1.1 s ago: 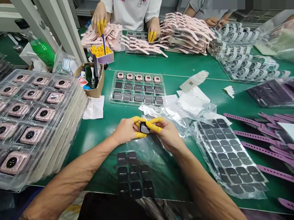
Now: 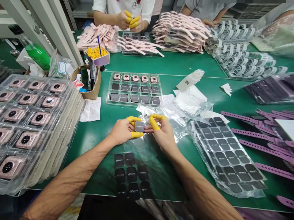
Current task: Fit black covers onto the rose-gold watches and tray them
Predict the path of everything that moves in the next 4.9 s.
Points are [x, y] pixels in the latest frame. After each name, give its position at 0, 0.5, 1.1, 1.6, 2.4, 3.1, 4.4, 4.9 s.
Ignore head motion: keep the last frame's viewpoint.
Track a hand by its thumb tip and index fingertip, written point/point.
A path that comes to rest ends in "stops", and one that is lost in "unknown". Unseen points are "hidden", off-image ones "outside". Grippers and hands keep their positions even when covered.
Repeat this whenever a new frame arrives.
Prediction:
rose-gold watch body: [139, 126] [116, 84] stops
rose-gold watch body: [117, 76] [117, 76] [116, 75] [135, 105] [128, 114] [128, 122] [135, 126] [134, 122]
small clear sheet of black covers: [131, 174] [131, 174] [131, 174] [131, 174] [131, 174] [131, 174] [128, 164] [131, 164]
black watch cover: [139, 126] [116, 84] hidden hidden hidden hidden hidden hidden
small white wiping cloth: hidden [143, 109] [143, 109] [144, 109] [145, 110] [132, 122] [151, 115] [151, 115]
left hand: [143, 136]/[141, 122] [118, 91]/[116, 80] [114, 77]/[114, 78] [140, 105]/[137, 103] [131, 115]/[129, 105] [138, 131]/[138, 116] [137, 135]/[137, 122] [138, 132]/[137, 119]
right hand: [147, 121]/[148, 118] [129, 140]/[127, 133] [127, 140]/[127, 133] [137, 131]/[131, 127] [147, 111]/[150, 106] [136, 121]/[135, 121] [129, 146]/[128, 142] [133, 146]/[127, 145]

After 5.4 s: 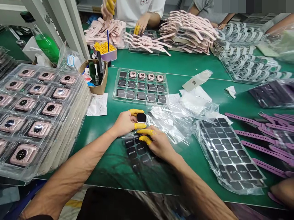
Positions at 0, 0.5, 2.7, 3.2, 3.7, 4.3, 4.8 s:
rose-gold watch body: [142, 118] [142, 120] [125, 63] [124, 68] [122, 72] stops
rose-gold watch body: [133, 75] [133, 75] [133, 75] [138, 91] [147, 121] [136, 117] [137, 120]
small white wiping cloth: [157, 112] [157, 112] [157, 112] [157, 112] [157, 112] [157, 109] [145, 118]
left hand: [146, 127]/[144, 113] [147, 129]/[145, 116] [127, 74]/[126, 67] [137, 69]/[138, 72] [161, 129]/[151, 121] [144, 126]/[135, 112] [143, 131]/[137, 117]
right hand: [142, 136]/[138, 134] [168, 141]/[167, 141] [136, 133]/[134, 132] unknown

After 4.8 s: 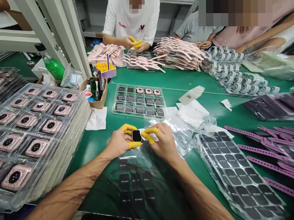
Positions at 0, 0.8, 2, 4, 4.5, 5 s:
rose-gold watch body: [136, 136] [136, 133] [139, 139] [136, 97] [133, 92] [131, 89]
rose-gold watch body: [140, 90] [140, 90] [140, 90] [140, 90] [140, 90] [149, 100]
black watch cover: [123, 164] [123, 164] [149, 158] [136, 97] hidden hidden
small white wiping cloth: [144, 133] hidden hidden [154, 132] stops
left hand: [142, 147]/[137, 132] [142, 144]/[136, 130] [143, 149]/[139, 135] [142, 105]/[135, 96] [139, 90]/[140, 86] [147, 98]/[148, 97]
right hand: [144, 135]/[142, 136] [147, 147]/[145, 139] [150, 154]/[150, 152] [131, 154]/[128, 149] unknown

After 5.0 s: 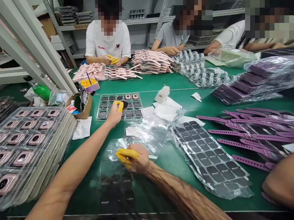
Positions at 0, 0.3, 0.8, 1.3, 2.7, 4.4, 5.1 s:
rose-gold watch body: [124, 105] [119, 140] [119, 139] [119, 137] [122, 139] [121, 139] [123, 141]
small clear sheet of black covers: [117, 185] [117, 185] [117, 185] [117, 185] [117, 180] [107, 178] [107, 178]
black watch cover: [127, 180] [127, 180] [127, 180] [127, 180] [125, 168] [146, 186] [122, 141]
small white wiping cloth: [132, 131] [132, 131] [131, 130] [130, 129] [114, 154] stops
left hand: [121, 104]/[123, 103] [121, 137]/[121, 133] [124, 147]/[121, 134] [122, 145]/[120, 133] [123, 148]/[123, 135] [122, 148]/[123, 136] [124, 149]/[125, 137]

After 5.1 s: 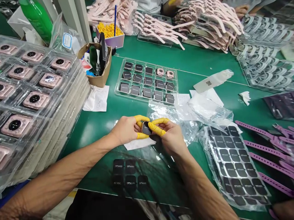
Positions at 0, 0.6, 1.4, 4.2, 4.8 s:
rose-gold watch body: [146, 128] [146, 128] [146, 129] [148, 67] [148, 67]
rose-gold watch body: [160, 71] [160, 71] [160, 71] [147, 129] [145, 122]
small white wiping cloth: [139, 144] [139, 144] [139, 144] [139, 144] [174, 127]
left hand: [147, 138]/[150, 123] [148, 138]/[150, 124] [148, 137]/[150, 124] [153, 136]/[146, 123] [150, 134]/[146, 114]
right hand: [150, 126]/[152, 125] [148, 128]/[152, 125] [148, 127]/[152, 123] [151, 132]/[146, 129] [167, 124]/[171, 128]

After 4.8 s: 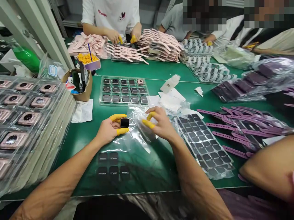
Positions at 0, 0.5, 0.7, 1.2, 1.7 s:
small clear sheet of black covers: [113, 163] [113, 163] [113, 163] [109, 158] [109, 165]
black watch cover: [113, 158] [113, 158] [113, 158] [109, 150] [122, 135]
small white wiping cloth: [150, 124] [127, 125] [138, 115] stops
right hand: [142, 122]/[146, 124] [128, 119]/[129, 119] [131, 136]/[131, 125] [121, 148]/[107, 147] [127, 133]/[127, 133]

